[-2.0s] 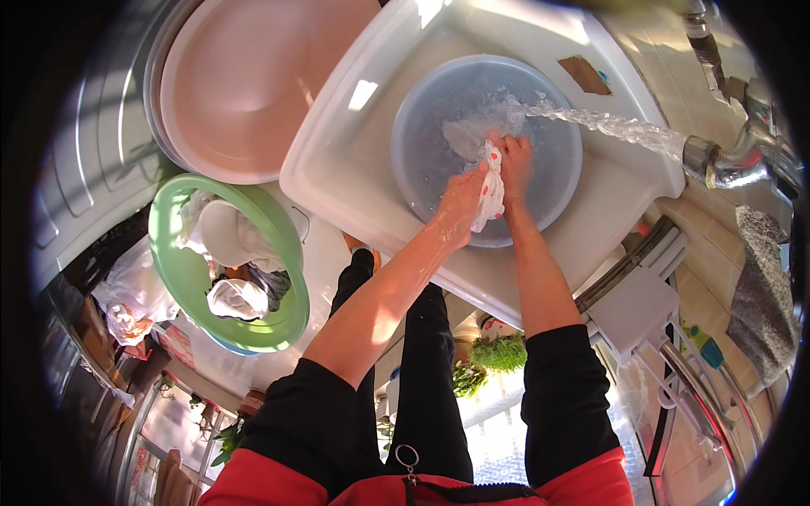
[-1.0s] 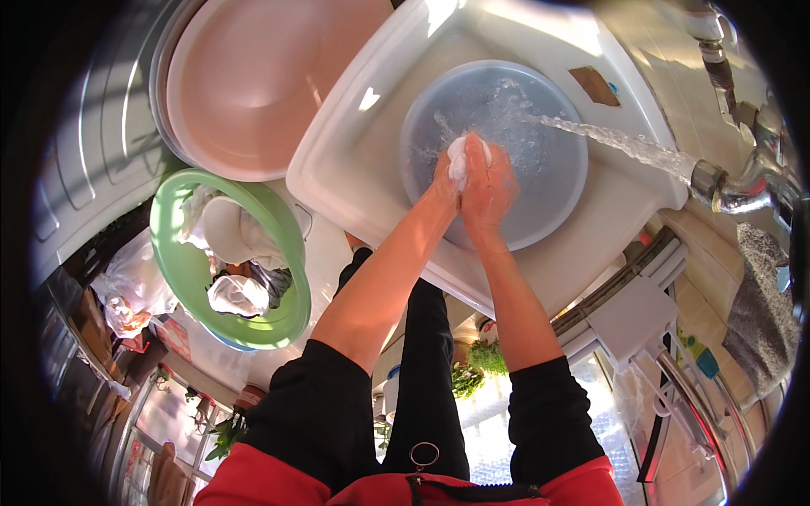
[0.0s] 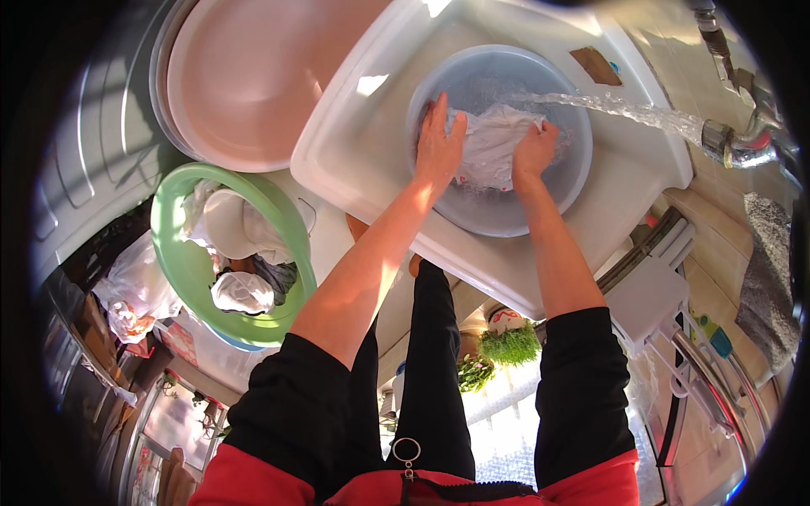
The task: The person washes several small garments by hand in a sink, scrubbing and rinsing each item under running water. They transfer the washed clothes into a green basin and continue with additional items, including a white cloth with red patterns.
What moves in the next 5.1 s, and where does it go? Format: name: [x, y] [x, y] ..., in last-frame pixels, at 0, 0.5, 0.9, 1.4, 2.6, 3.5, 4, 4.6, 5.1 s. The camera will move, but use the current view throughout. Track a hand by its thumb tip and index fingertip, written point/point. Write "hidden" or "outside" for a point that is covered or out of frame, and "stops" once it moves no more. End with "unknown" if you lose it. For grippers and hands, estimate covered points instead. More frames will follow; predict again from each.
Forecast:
white cloth with red patterns: [494, 145] [490, 141] [480, 143] [472, 136] [472, 129] [477, 146] [526, 150] [493, 141] [479, 145]
left hand: [461, 114]/[439, 94] [434, 100]/[436, 98] [439, 106]/[441, 105] [436, 107]/[439, 103] [465, 112]/[481, 125] [466, 101]/[478, 125] [489, 155]/[492, 148] [465, 142]/[442, 126] [480, 139]/[495, 154]
right hand: [518, 124]/[522, 118] [475, 123]/[471, 119] [496, 145]/[498, 149] [475, 140]/[475, 144] [460, 158]/[461, 149] [460, 164]/[463, 158] [535, 158]/[540, 152] [505, 148]/[524, 134] [485, 140]/[490, 146]

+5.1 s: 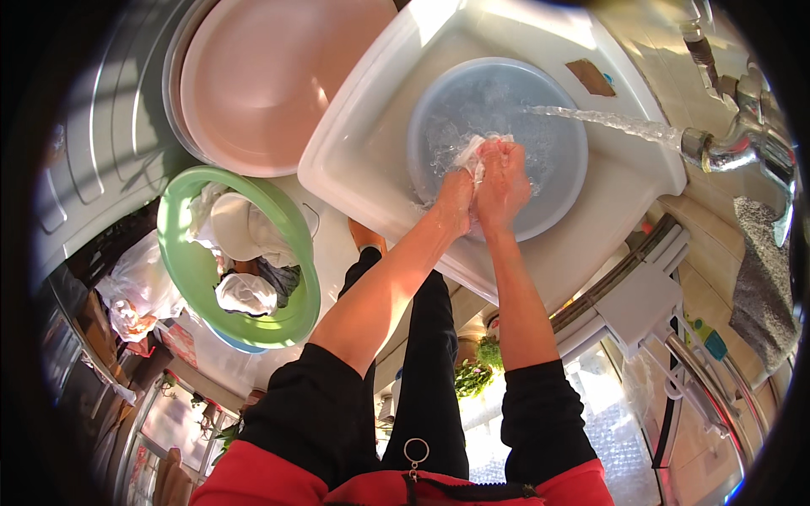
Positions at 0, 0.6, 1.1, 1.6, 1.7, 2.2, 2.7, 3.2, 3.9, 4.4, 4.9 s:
white cloth with red patterns: [478, 154] [523, 165] [552, 198] [505, 191] [508, 198] [469, 178] [460, 183] [493, 151] [502, 158] [480, 145] [503, 167]
left hand: [479, 148]/[494, 163] [451, 149]/[452, 143] [461, 188]/[471, 178] [524, 238]/[519, 205] [518, 239]/[520, 217] [453, 182]/[450, 178] [468, 137]/[482, 159] [463, 146]/[460, 148] [465, 135]/[464, 142] [461, 130]/[476, 147] [482, 149]/[487, 158]
right hand: [484, 150]/[489, 155] [537, 162]/[548, 152] [596, 181]/[585, 189] [555, 244]/[556, 187] [528, 235]/[538, 187] [476, 179]/[482, 155] [444, 192]/[449, 185] [480, 156]/[513, 144] [531, 147]/[559, 140] [466, 161]/[475, 161] [529, 128]/[544, 141]

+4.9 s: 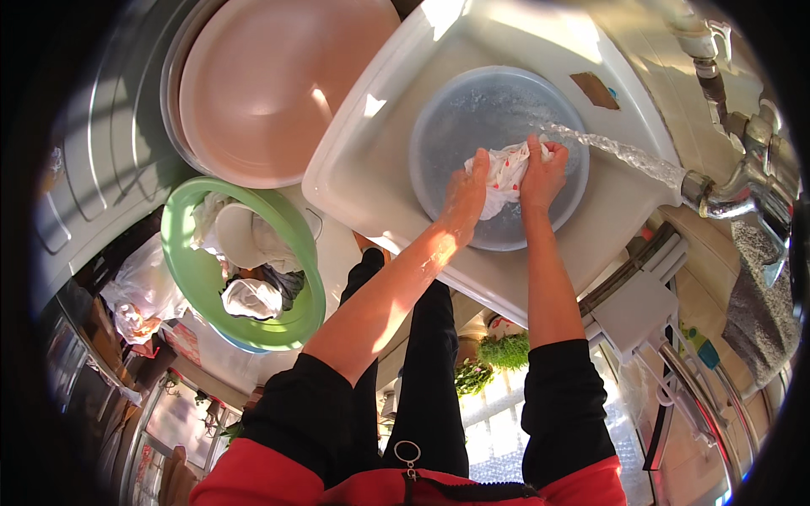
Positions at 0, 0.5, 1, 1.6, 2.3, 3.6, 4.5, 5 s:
white cloth with red patterns: [505, 175] [478, 145] [510, 184] [484, 159] [561, 232] [514, 181] [460, 187] [486, 156]
left hand: [484, 159]/[489, 166] [464, 149]/[461, 157] [498, 163]/[511, 178] [464, 154]/[454, 154] [490, 254]/[498, 233] [543, 243]/[544, 233] [482, 152]/[488, 163] [468, 164]/[453, 161]
right hand: [531, 136]/[545, 147] [469, 156]/[479, 148] [521, 134]/[523, 147] [489, 157]/[497, 148] [586, 245]/[608, 210] [567, 211]/[570, 196] [463, 190]/[471, 177] [496, 169]/[507, 158]

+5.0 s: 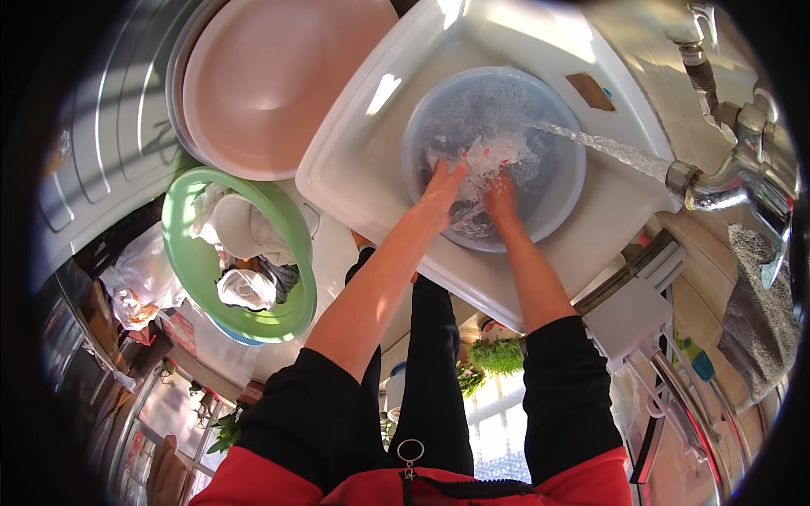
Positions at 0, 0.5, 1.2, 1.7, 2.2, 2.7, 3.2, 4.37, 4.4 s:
white cloth with red patterns: [483, 158] [519, 168] [505, 226] [519, 161] [496, 183] [515, 255] [584, 292] [645, 233] [640, 228]
left hand: [464, 165]/[450, 162] [455, 176]/[459, 158] [483, 223]/[481, 211] [471, 190]/[482, 173] [487, 193]/[499, 173] [553, 325]/[598, 293] [553, 331]/[571, 316] [547, 274]/[551, 269] [550, 281]/[555, 274]
right hand: [494, 171]/[505, 160] [537, 195]/[540, 184] [527, 241]/[526, 231] [509, 177]/[513, 175] [533, 180]/[527, 180] [559, 282]/[563, 268] [650, 347]/[627, 325] [727, 272]/[718, 227] [722, 265]/[713, 221]

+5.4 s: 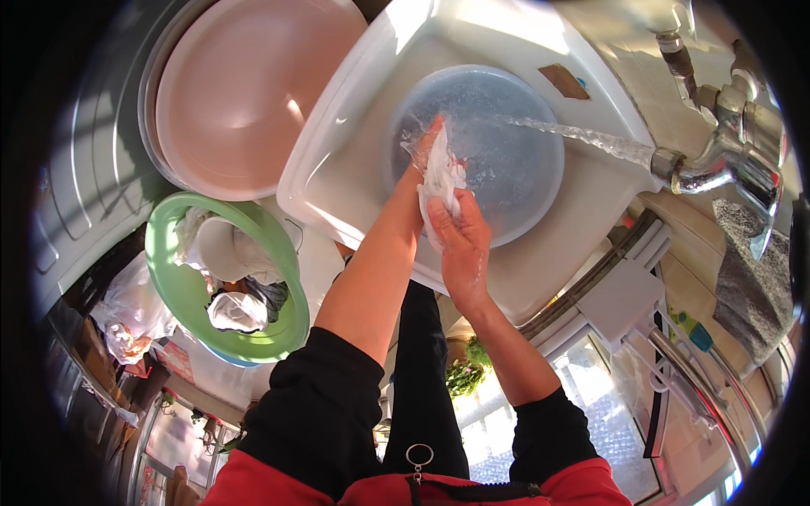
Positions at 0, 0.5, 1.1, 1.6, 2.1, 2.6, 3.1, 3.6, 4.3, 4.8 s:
white cloth with red patterns: [442, 177] [470, 149] [449, 163] [457, 146] [492, 169] [537, 236] [545, 288] [588, 273] [571, 305] [552, 224]
chrome faucet lever handle: [767, 216] [767, 216] [767, 216] [767, 216] [767, 216] [748, 206] [755, 232] stops
left hand: [432, 118]/[452, 133] [452, 164]/[430, 127] [453, 131]/[468, 127] [445, 165]/[413, 144] [470, 172]/[464, 171] [518, 219]/[540, 211] [544, 278]/[567, 264] [521, 250]/[530, 240] [605, 334]/[592, 263] [543, 244]/[532, 213]
right hand: [440, 196]/[438, 193] [503, 158]/[513, 144] [438, 186]/[440, 196] [486, 164]/[492, 138] [512, 197]/[522, 161] [739, 266]/[736, 211] [644, 255]/[626, 223] [645, 257]/[639, 230] [609, 311]/[580, 271] [590, 168]/[570, 186]

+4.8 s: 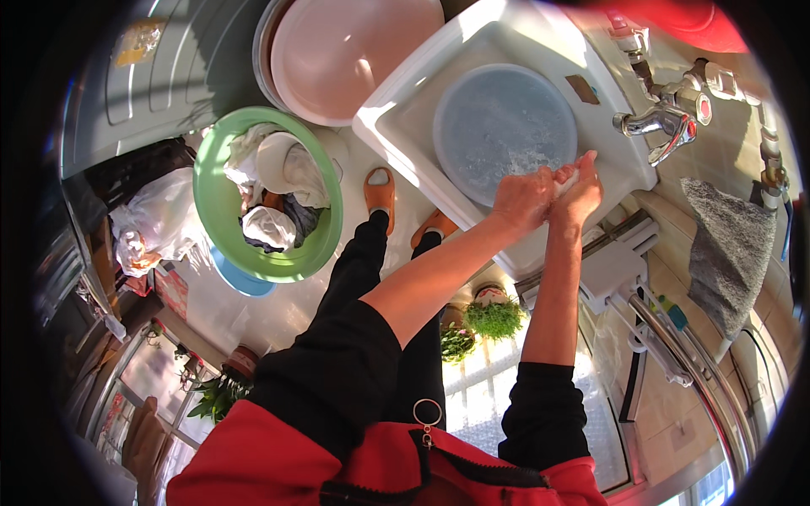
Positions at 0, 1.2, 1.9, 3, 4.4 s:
white cloth with red patterns: [558, 190] [567, 233] [534, 200] [262, 442] outside
left hand: [549, 206]/[544, 179] [576, 257]/[571, 241] [529, 208]/[521, 192] [218, 433]/[252, 415] outside/[172, 491]
right hand: [592, 151]/[576, 163] [591, 179]/[577, 200] [569, 172]/[559, 185] [301, 482]/[313, 471] outside

